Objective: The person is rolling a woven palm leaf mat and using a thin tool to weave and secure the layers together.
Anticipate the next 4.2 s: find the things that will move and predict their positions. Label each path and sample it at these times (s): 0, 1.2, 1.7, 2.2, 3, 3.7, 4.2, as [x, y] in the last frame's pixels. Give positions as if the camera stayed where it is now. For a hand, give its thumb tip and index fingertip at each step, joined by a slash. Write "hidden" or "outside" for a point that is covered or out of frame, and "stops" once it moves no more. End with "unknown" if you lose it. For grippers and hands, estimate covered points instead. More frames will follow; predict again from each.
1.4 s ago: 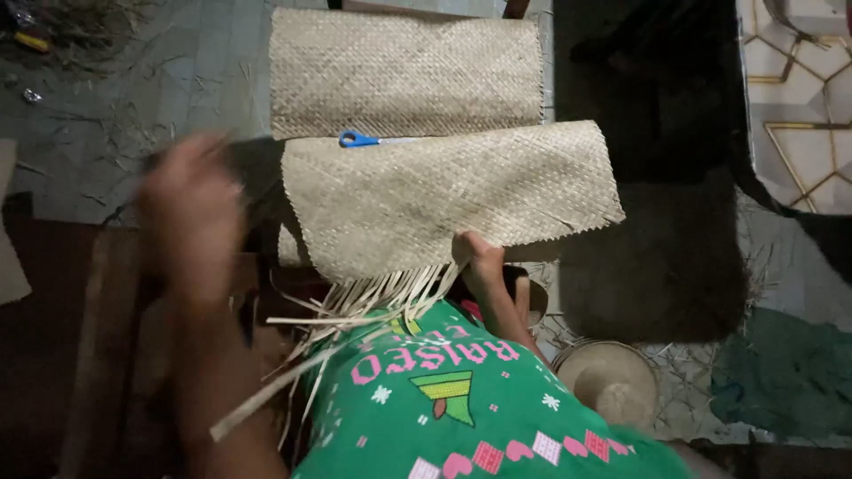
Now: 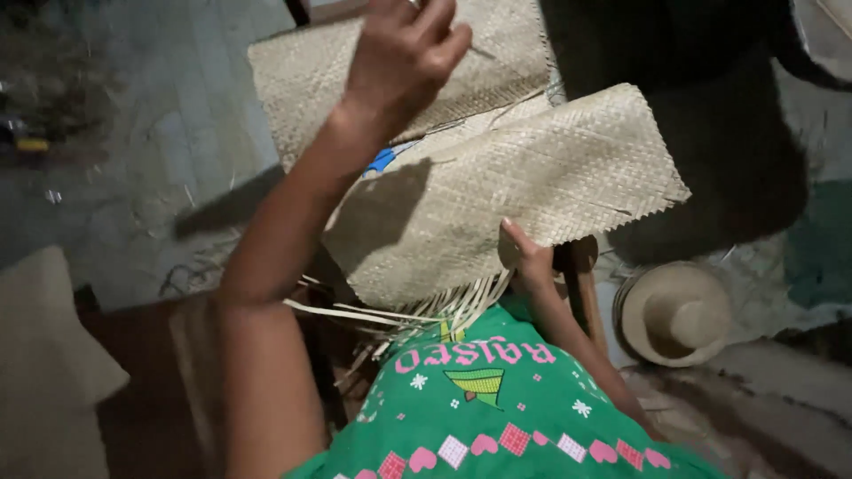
woven palm leaf mat: [459, 153] [474, 163] [477, 159] [483, 159] [479, 159] [465, 165] [468, 160]
thin metal weaving tool with wooden handle: [446, 33] [395, 102] [442, 262] [460, 267] [470, 272] [463, 286] hidden
left hand: [440, 28]/[445, 39] [405, 108]/[417, 89] [494, 248]/[494, 223] [505, 251]/[517, 233] [494, 252]/[520, 223] [505, 268]/[515, 246] [462, 232]/[462, 222]
right hand: [505, 224]/[504, 223] [490, 241]/[507, 235] [506, 225]/[513, 219] [539, 204]/[528, 201] [552, 215]/[542, 200] [519, 228]/[533, 202] [529, 231]/[543, 209]

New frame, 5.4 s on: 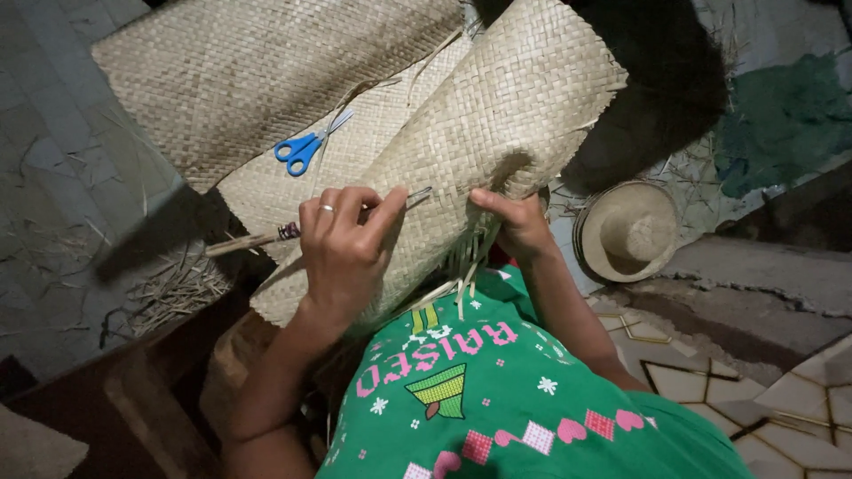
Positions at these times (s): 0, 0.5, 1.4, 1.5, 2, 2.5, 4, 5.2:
woven palm leaf mat: [379, 146] [379, 149] [378, 152] [377, 151] [376, 148] [370, 150] [369, 150] [397, 141]
thin metal weaving tool with wooden handle: [317, 225] [323, 248] [313, 267] [315, 271] [320, 268] [323, 266] [336, 261] [318, 124]
left hand: [400, 200]/[402, 201] [399, 217]/[402, 212] [387, 230]/[396, 226] [388, 233]/[397, 226] [390, 227]/[395, 216] [388, 230]/[399, 218] [396, 222]/[411, 211] [400, 172]/[393, 187]
right hand: [475, 205]/[484, 172] [477, 205]/[479, 175] [470, 216]/[470, 173] [471, 223]/[469, 179] [471, 205]/[474, 164] [457, 208]/[468, 176] [436, 212]/[450, 184] [456, 215]/[466, 184]

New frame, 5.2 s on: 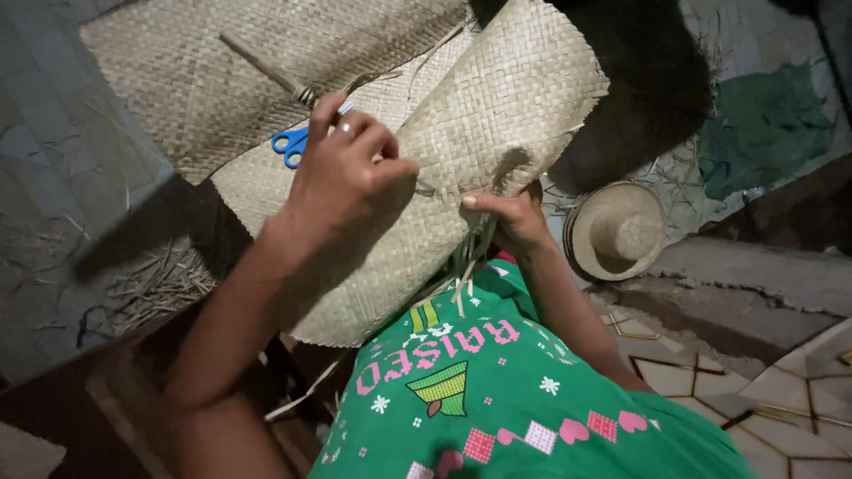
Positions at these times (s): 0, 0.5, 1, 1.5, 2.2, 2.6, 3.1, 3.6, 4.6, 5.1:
woven palm leaf mat: [399, 133] [419, 135] [418, 135] [419, 132] [426, 132] stops
thin metal weaving tool with wooden handle: [326, 112] [351, 82] [351, 84] [352, 88] [365, 95] [355, 79] [356, 79] [359, 82] [364, 81] [355, 79]
left hand: [408, 163]/[402, 178] [420, 152]/[419, 161] [415, 150]/[419, 162] [421, 145]/[419, 158] [431, 184]/[434, 173] [423, 148]/[426, 159] [412, 148]/[427, 160] [413, 151]/[424, 167] [425, 155]/[431, 167] [417, 161]/[424, 164]
right hand: [459, 209]/[468, 178] [464, 202]/[475, 200] [464, 201]/[460, 176] [464, 198]/[461, 178] [461, 202]/[460, 183] [462, 203]/[463, 192] [464, 203]/[459, 179] [462, 203]/[460, 188] stops

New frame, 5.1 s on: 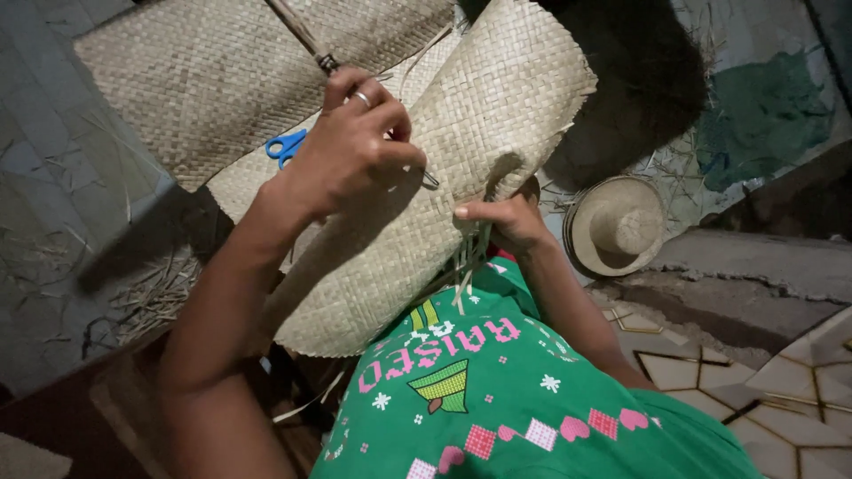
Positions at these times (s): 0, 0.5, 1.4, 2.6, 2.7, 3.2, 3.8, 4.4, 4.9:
woven palm leaf mat: [418, 136] [419, 136] [403, 136] [356, 78] [352, 78] [313, 68] [348, 64] [363, 82] [394, 99]
thin metal weaving tool with wooden handle: [343, 84] [339, 95] [326, 17] hidden hidden hidden [300, 205] [308, 236] [279, 160]
blue-handled scissors: [294, 145] [294, 145] [294, 145] [294, 145] [294, 145] [294, 145] [294, 145] [294, 145] [316, 125]
left hand: [408, 163]/[415, 166] [418, 160]/[418, 165] [403, 92]/[420, 104] [354, 101]/[308, 53] [336, 95]/[288, 42] [319, 98]/[256, 57] [384, 171]/[340, 109] [412, 202]/[372, 142] [338, 127]/[316, 118]
right hand: [456, 212]/[450, 188] [456, 213]/[450, 188] [455, 142]/[448, 119] [442, 152]/[439, 153] [435, 142]/[441, 123] [405, 95]/[454, 38] [454, 138]/[494, 102] [466, 68]/outside [520, 109]/[515, 61]

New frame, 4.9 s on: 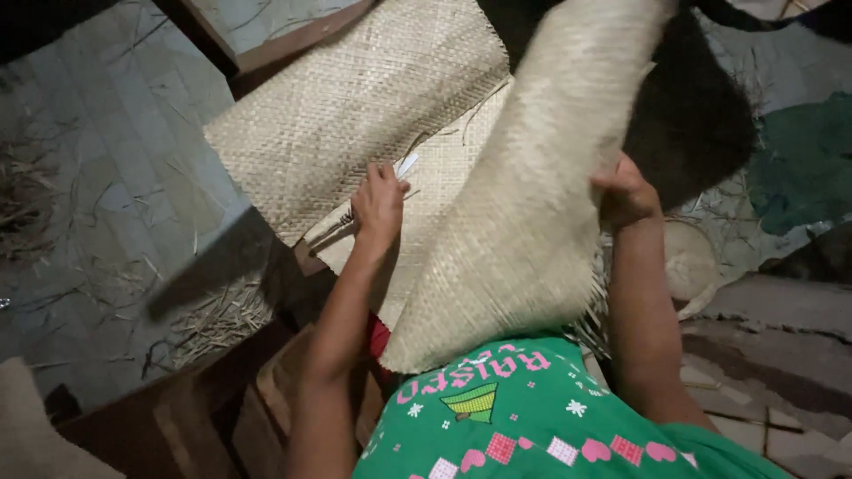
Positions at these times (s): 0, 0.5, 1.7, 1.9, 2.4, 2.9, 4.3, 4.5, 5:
woven palm leaf mat: [466, 166] [479, 172] [459, 196] [406, 215] [396, 230] [396, 226] [396, 230] [393, 229] [390, 236]
thin metal weaving tool with wooden handle: [354, 214] [294, 187] [241, 365] [232, 397] [402, 333] [346, 292] [451, 346] [456, 343] [456, 352]
blue-handled scissors: [389, 184] [325, 137] [235, 328] [256, 334] [442, 295] [373, 266] [383, 276] stops
left hand: [407, 185]/[388, 177] [329, 133]/[329, 146] [257, 286]/[254, 305] [270, 312]/[257, 331] [460, 292]/[427, 258] [360, 233]/[345, 229] [508, 298]/[490, 269] [524, 307]/[483, 284] [494, 303]/[487, 295]
right hand: [585, 178]/[579, 134] [629, 172]/[651, 196] [491, 59]/outside [466, 152]/[447, 94] [461, 206]/[473, 137] [460, 206]/[476, 117] [478, 224]/[464, 203] [480, 235]/[477, 225] [481, 199]/[473, 203]

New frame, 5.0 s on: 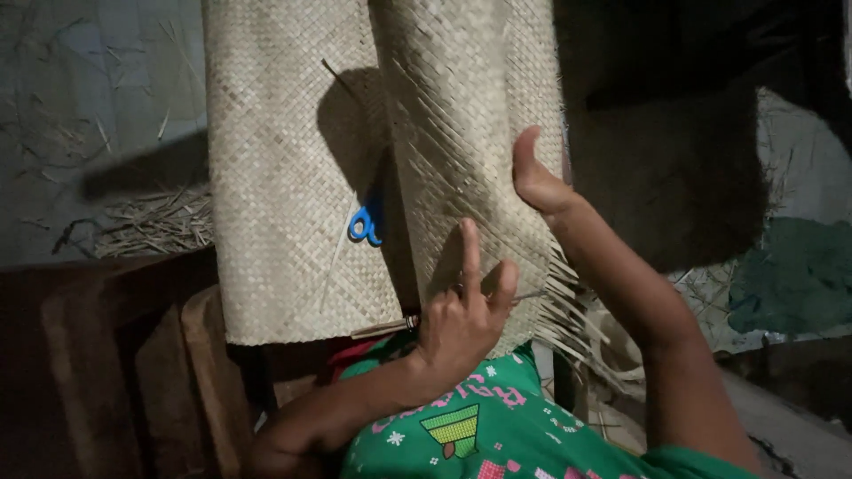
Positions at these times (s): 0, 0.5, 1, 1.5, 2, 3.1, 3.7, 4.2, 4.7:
thin metal weaving tool with wooden handle: [439, 317] [430, 310] [389, 325] [352, 281] [358, 286] [362, 291] [362, 302] [360, 304] [419, 218]
left hand: [504, 274]/[501, 260] [501, 279]/[515, 256] [479, 286]/[466, 268] [400, 224]/[404, 200] [405, 226]/[410, 207] [399, 243]/[417, 216] [403, 251]/[411, 224] [403, 248]/[411, 224] [413, 232]/[419, 214]
right hand: [514, 159]/[500, 163] [479, 168]/[505, 102] [451, 191]/[448, 165] [475, 193]/[461, 167] [469, 195]/[449, 160] [467, 201]/[449, 162] [463, 201]/[446, 159] [463, 204]/[447, 163] [467, 200]/[456, 170]

